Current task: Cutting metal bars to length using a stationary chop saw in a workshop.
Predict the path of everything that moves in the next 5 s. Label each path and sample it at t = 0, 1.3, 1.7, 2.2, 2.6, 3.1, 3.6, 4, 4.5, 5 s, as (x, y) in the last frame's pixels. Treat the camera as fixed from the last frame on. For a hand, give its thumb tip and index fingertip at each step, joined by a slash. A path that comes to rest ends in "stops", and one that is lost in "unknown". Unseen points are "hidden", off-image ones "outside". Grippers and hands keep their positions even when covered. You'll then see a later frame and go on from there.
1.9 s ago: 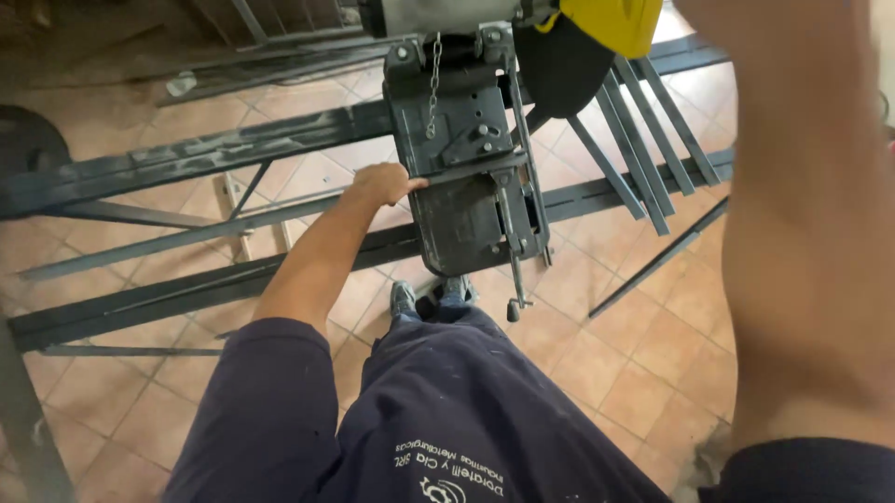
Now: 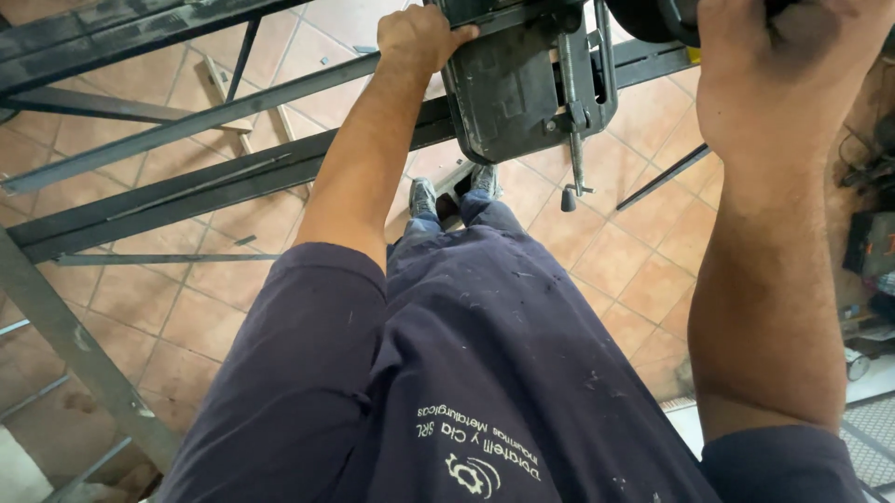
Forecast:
long gray steel bar: (287, 92) (279, 94) (275, 90) (281, 91) (274, 93) stops
chop saw head with yellow guard: hidden hidden hidden (654, 20) (643, 14) (638, 11) (630, 13) stops
left hand: (476, 31)/(429, 28) (463, 30)/(431, 39) (470, 31)/(436, 42) (464, 36)/(432, 32) stops

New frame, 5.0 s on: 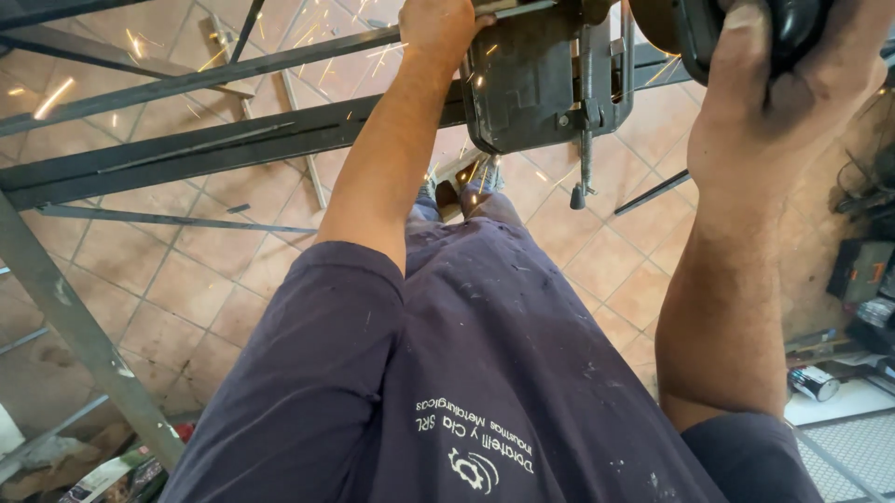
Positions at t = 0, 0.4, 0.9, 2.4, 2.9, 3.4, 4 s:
long gray steel bar: (287, 59) (287, 60) (287, 60) (293, 68) (258, 100) (276, 140) outside
chop saw head with yellow guard: (691, 28) (689, 30) (686, 31) hidden hidden hidden outside
left hand: (490, 22)/(456, 9) (490, 20)/(460, 10) (490, 19)/(460, 22) (490, 24)/(441, 54) (478, 25)/(425, 66) (517, 115)/(460, 120) (570, 228)/(558, 199)
right hand: (760, 9)/outside (754, 15)/outside (745, 22)/outside unknown

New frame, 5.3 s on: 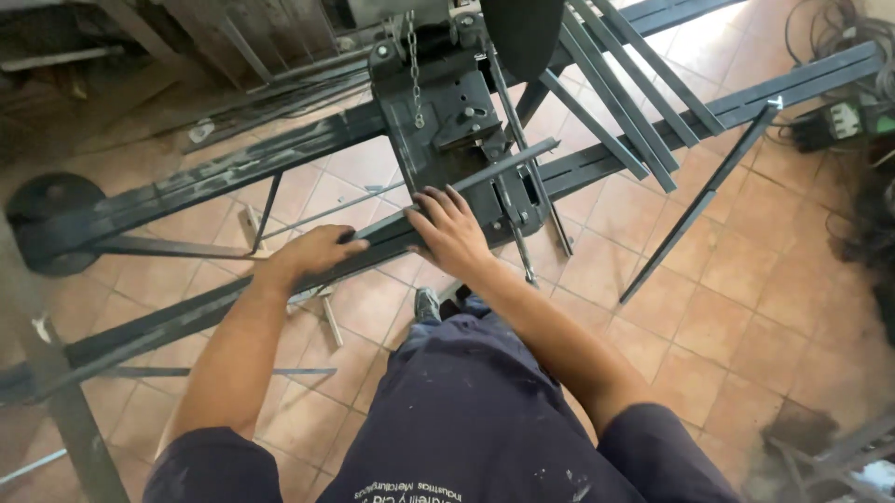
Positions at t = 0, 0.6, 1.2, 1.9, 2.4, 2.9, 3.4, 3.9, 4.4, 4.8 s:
long gray steel bar: (329, 256) (296, 233) (295, 226) (288, 238) (294, 229) (303, 226) stops
chop saw head with yellow guard: (524, 21) (524, 21) (524, 21) (524, 21) (501, 65) (442, 119) (442, 129) (452, 127) (482, 129) (470, 134)
left hand: (367, 243)/(356, 240) (365, 198)/(345, 208) (375, 193)/(355, 219) (425, 179)/(406, 193) (429, 176)/(406, 190) (431, 173)/(408, 185) (432, 172)/(410, 184) (431, 173)/(410, 185) (429, 173)/(407, 185) (429, 174)/(407, 191)
right hand: (401, 246)/(403, 210) (376, 195)/(388, 180) (427, 209)/(429, 172) (507, 149)/(510, 104) (571, 74)/(599, 53) (520, 108)/(540, 77) (534, 119)/(541, 88) (542, 124)/(556, 81) (565, 134)/(592, 83) (558, 137)/(575, 95)

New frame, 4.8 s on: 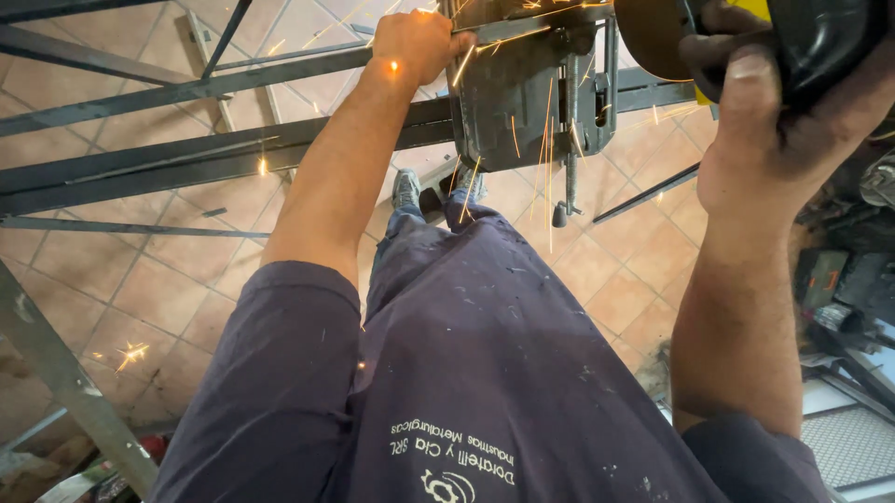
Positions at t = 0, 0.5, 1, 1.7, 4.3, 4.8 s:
long gray steel bar: (287, 70) (286, 70) (285, 72) (283, 72) hidden (272, 90)
chop saw head with yellow guard: (706, 35) (701, 38) (698, 41) (696, 45) (692, 59) outside
right hand: (757, 59)/outside (756, 60)/(863, 6) (754, 64)/(862, 11) (751, 68)/(856, 15) (724, 92)/(817, 29) unknown

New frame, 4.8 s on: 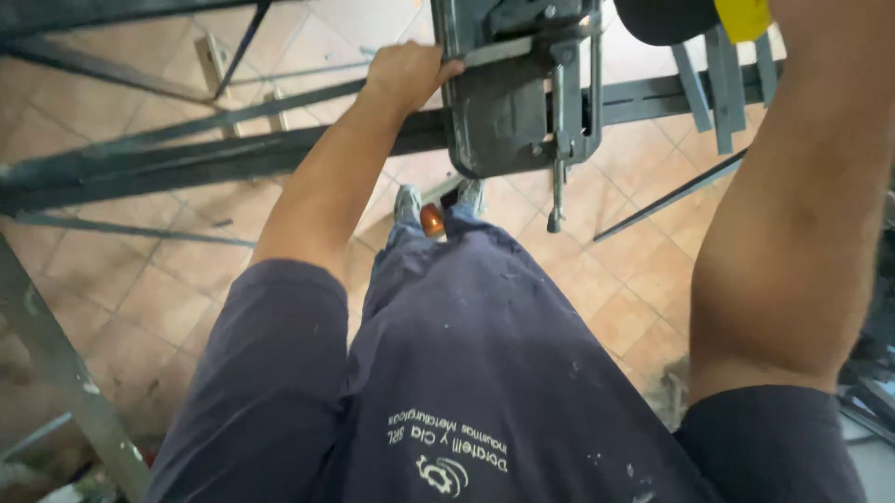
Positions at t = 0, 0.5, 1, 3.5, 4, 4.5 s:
long gray steel bar: (287, 103) (346, 173) (491, 71) outside outside (797, 244)
left hand: (461, 65)/(430, 68) (478, 116)/(441, 129) (489, 75)/(524, 96) (760, 2)/(750, 19) outside/(756, 9) (695, 89)/(693, 86)

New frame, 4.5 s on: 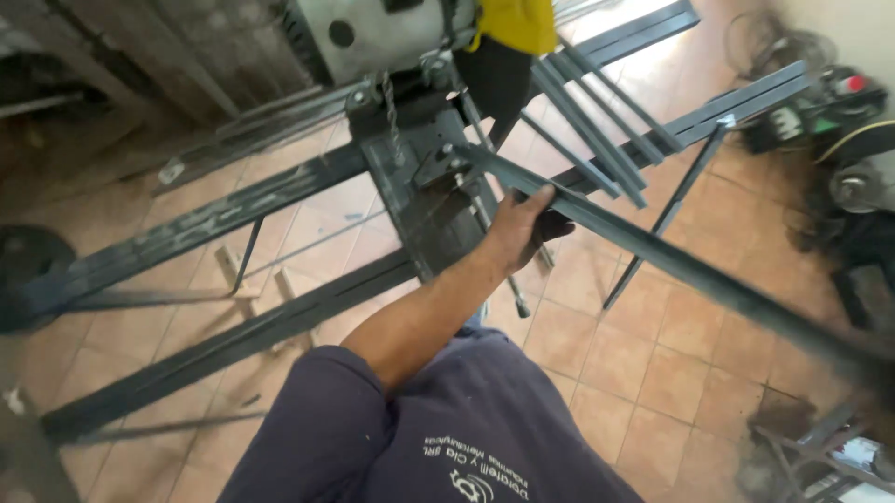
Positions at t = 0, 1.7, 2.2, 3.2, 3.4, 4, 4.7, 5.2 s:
long gray steel bar: (685, 272) (724, 291) (626, 263) (556, 306) (558, 298) (557, 283) (550, 276) (556, 273)
left hand: (551, 192)/(555, 189) (624, 305)/(617, 265) (567, 240)/(589, 226) (544, 229)/(539, 235) (550, 226)/(544, 234) (542, 205)/(540, 217) (526, 203)/(512, 174) (532, 195)/(531, 178)

